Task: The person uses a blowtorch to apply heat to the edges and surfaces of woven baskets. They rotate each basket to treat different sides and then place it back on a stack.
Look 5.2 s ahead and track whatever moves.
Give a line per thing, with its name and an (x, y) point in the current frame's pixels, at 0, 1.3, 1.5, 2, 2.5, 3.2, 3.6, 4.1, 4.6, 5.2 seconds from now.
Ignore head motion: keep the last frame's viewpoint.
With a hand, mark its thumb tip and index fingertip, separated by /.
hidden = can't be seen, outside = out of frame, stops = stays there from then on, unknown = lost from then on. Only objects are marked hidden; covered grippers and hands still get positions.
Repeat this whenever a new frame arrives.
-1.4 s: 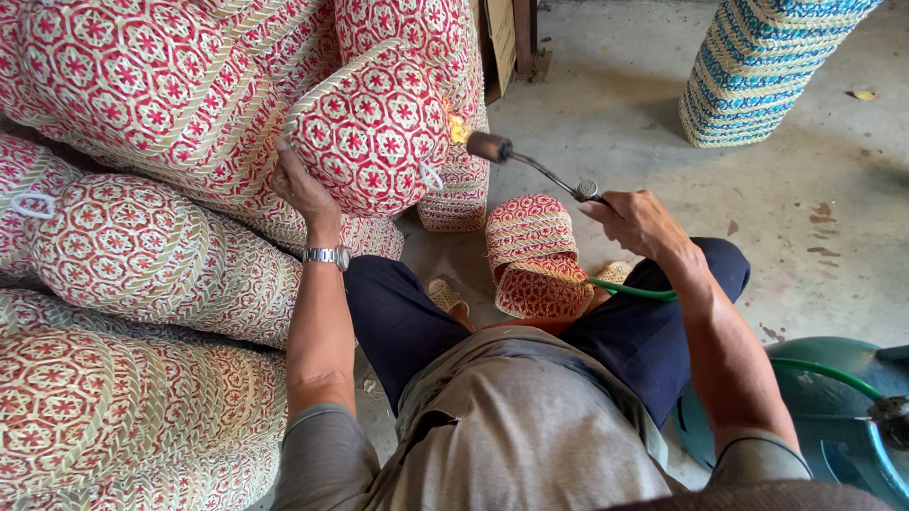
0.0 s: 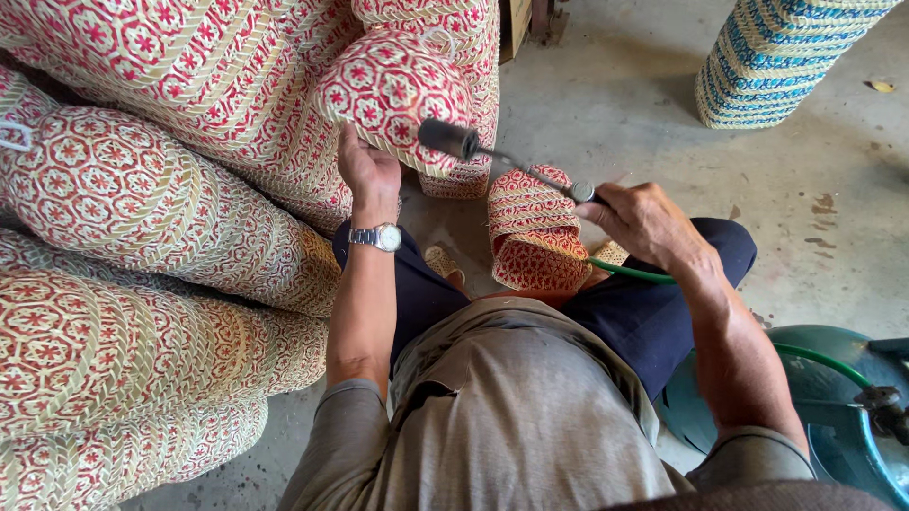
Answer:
gas blowtorch with green hose: (554, 183) (595, 166) (594, 156) (588, 167) (591, 108) (602, 106) (628, 107) (603, 126) (498, 201) (489, 199)
red and cream woven basket: (393, 99) (392, 106) (409, 101) (337, 74) (386, 87) (466, 109) (523, 186) (506, 193) (455, 130) (414, 114)
left hand: (341, 127)/(354, 113) (352, 125)/(352, 119) (390, 139)/(390, 129) (397, 149)/(399, 136) (430, 179)/(428, 173) (519, 196)/(516, 182) (500, 185)/(469, 143) (439, 199)/(437, 214) (415, 197)/(411, 187) (401, 192)/(387, 187)
right hand: (582, 209)/(611, 213) (617, 194)/(630, 212) (617, 194)/(629, 206) (609, 204)/(635, 210) (605, 144)/(627, 158) (567, 165)/(593, 174) (605, 159)/(626, 165) (603, 168)/(619, 169) (526, 227)/(546, 221) (515, 228)/(536, 224)

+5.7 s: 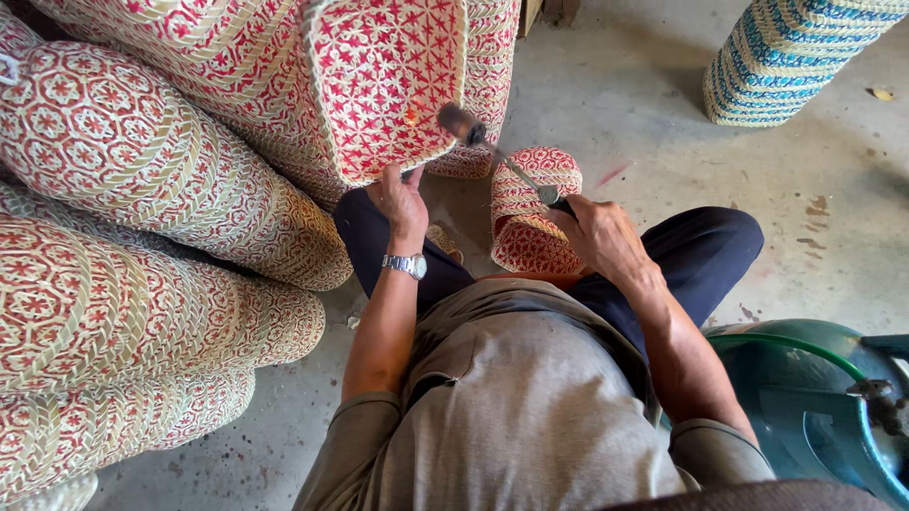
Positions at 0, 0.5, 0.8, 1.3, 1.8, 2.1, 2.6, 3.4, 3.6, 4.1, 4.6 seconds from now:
gas blowtorch with green hose: (528, 180) (544, 173) (557, 163) (538, 170) (593, 158) (589, 153) (578, 163) (531, 168) (582, 148) (595, 154) (619, 159)
red and cream woven basket: (386, 85) (388, 83) (396, 95) (439, 103) (425, 80) (440, 93) (466, 101) (504, 114) (490, 113) (459, 125) (436, 131)
left hand: (397, 164)/(374, 153) (403, 167)/(384, 161) (409, 171)/(387, 163) (424, 172)/(407, 165) (383, 137)/(379, 132) (386, 132)/(385, 121) (416, 138)/(413, 132) (453, 152)/(451, 144) (441, 153)/(438, 143) (407, 141)/(398, 133) (377, 94)/(370, 82)
right hand: (546, 216)/(570, 215) (560, 218)/(583, 222) (571, 207)/(596, 218) (557, 206)/(575, 211) (605, 200)/(621, 214) (599, 193)/(616, 206) (586, 200)/(608, 210) (558, 205)/(569, 208) (587, 193)/(602, 205) (619, 190)/(626, 218) (643, 186)/(661, 222)

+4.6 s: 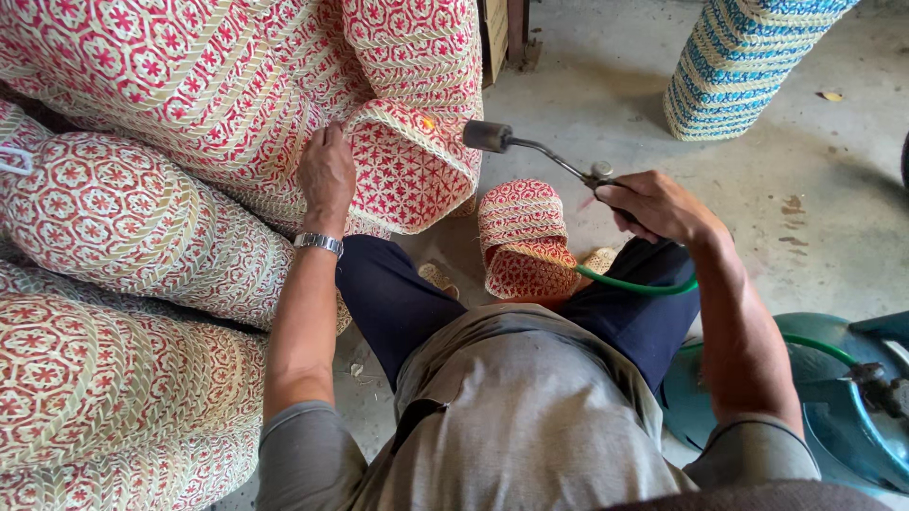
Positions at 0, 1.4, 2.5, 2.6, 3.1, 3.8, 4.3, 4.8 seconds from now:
gas blowtorch with green hose: (575, 170) (563, 174) (581, 128) (572, 132) (593, 120) (552, 160) (589, 157) (582, 169)
red and cream woven basket: (406, 165) (421, 158) (465, 157) (476, 161) (504, 159) (462, 152) (410, 116) (367, 101)
left hand: (346, 137)/(339, 127) (382, 201)/(364, 182) (445, 223)/(420, 206) (455, 227)/(432, 210) (494, 262)/(497, 221) (442, 227)/(442, 223) (413, 201)/(416, 192) (390, 181)/(394, 167)
right hand: (600, 193)/(622, 224) (586, 201)/(599, 220) (549, 175)/(570, 184) (543, 177)/(565, 187) (573, 171)/(588, 184) (570, 195)/(588, 193) (603, 203)/(616, 207) (603, 206)/(615, 217)

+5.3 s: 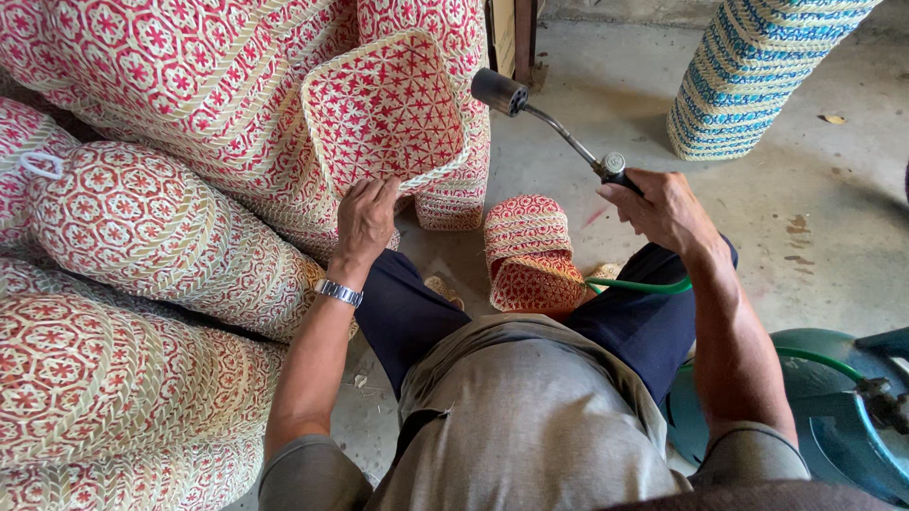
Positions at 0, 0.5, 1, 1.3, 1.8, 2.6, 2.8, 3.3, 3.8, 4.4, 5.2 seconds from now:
gas blowtorch with green hose: (585, 153) (569, 189) (554, 218) (596, 173) (591, 193) (645, 122) (644, 118) (637, 119) (632, 126) (616, 130) (615, 131)
red and cream woven basket: (384, 114) (394, 120) (377, 122) (382, 133) (369, 132) outside outside outside outside outside outside
left hand: (394, 187)/(395, 176) (406, 170)/(404, 158) (336, 155)/(348, 141) (321, 164)/(332, 151) (302, 177)/(322, 155) (335, 32)/(354, 13) (362, 27)/(379, 21) outside/(354, 2) outside outside unknown
right hand: (603, 193)/(617, 206) (589, 228)/(604, 229) (583, 244)/(596, 244) (617, 205)/(636, 229) (622, 212)/(641, 238) (647, 154)/(641, 179) (645, 149)/(640, 174) (641, 145)/(637, 170) (635, 152)/(629, 179) (619, 153)/(615, 178) (616, 153)/(613, 175)

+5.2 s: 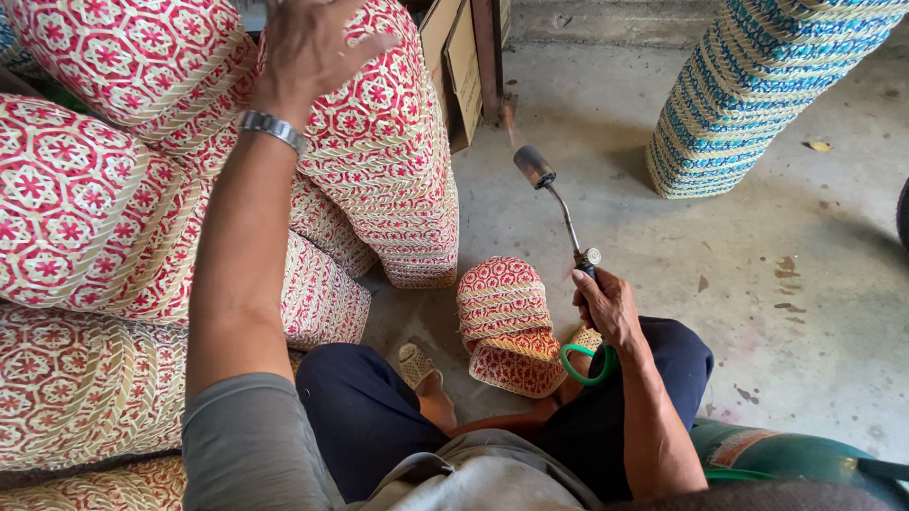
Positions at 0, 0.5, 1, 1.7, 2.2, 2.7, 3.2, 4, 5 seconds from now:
gas blowtorch with green hose: (575, 241) (583, 238) (605, 229) (609, 222) (605, 222) (599, 226) (561, 252) (538, 286) (519, 305)
red and cream woven basket: (339, 80) (336, 83) (332, 113) stops
red and cream woven basket: (517, 365) (517, 365) (517, 365) (519, 341) (494, 347) (481, 329) (415, 287) (314, 249) (297, 215)
right hand: (576, 272)/(575, 289) (585, 268)/(584, 288) (599, 263)/(596, 279) (596, 256)/(602, 267) (593, 258)/(599, 270) (594, 260)/(597, 278) (585, 284)/(591, 305) (569, 320)/(587, 342) (550, 344)/(573, 357)

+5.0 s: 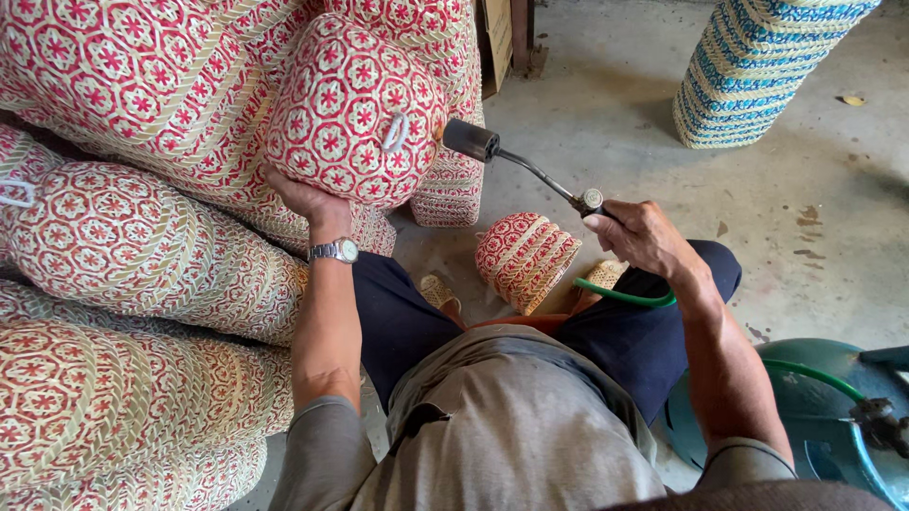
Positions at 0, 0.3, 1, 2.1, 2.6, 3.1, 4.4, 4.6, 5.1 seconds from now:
gas blowtorch with green hose: (562, 192) (570, 187) (536, 189) (536, 172) (539, 211) (551, 197) (573, 140) (535, 184) (565, 152)
red and cream woven basket: (358, 114) (354, 119) (373, 153) (394, 161) (361, 139) (368, 140) (378, 154) (357, 152) (378, 158)
left hand: (262, 166)/(282, 133) (250, 159)/(272, 134) (295, 145)/(318, 178) (340, 157)/(358, 169) (301, 164)/(320, 143) (303, 175)/(316, 154) (297, 158)/(312, 146) (297, 146)/(309, 133) (343, 157)/(352, 157)
right hand: (591, 224)/(610, 243) (592, 219)/(611, 242) (571, 210)/(591, 228) (569, 195)/(590, 209) (571, 231)/(593, 235) (581, 219)/(604, 237) (600, 171)/(622, 202) (574, 204)/(597, 222) (599, 177)/(624, 203)

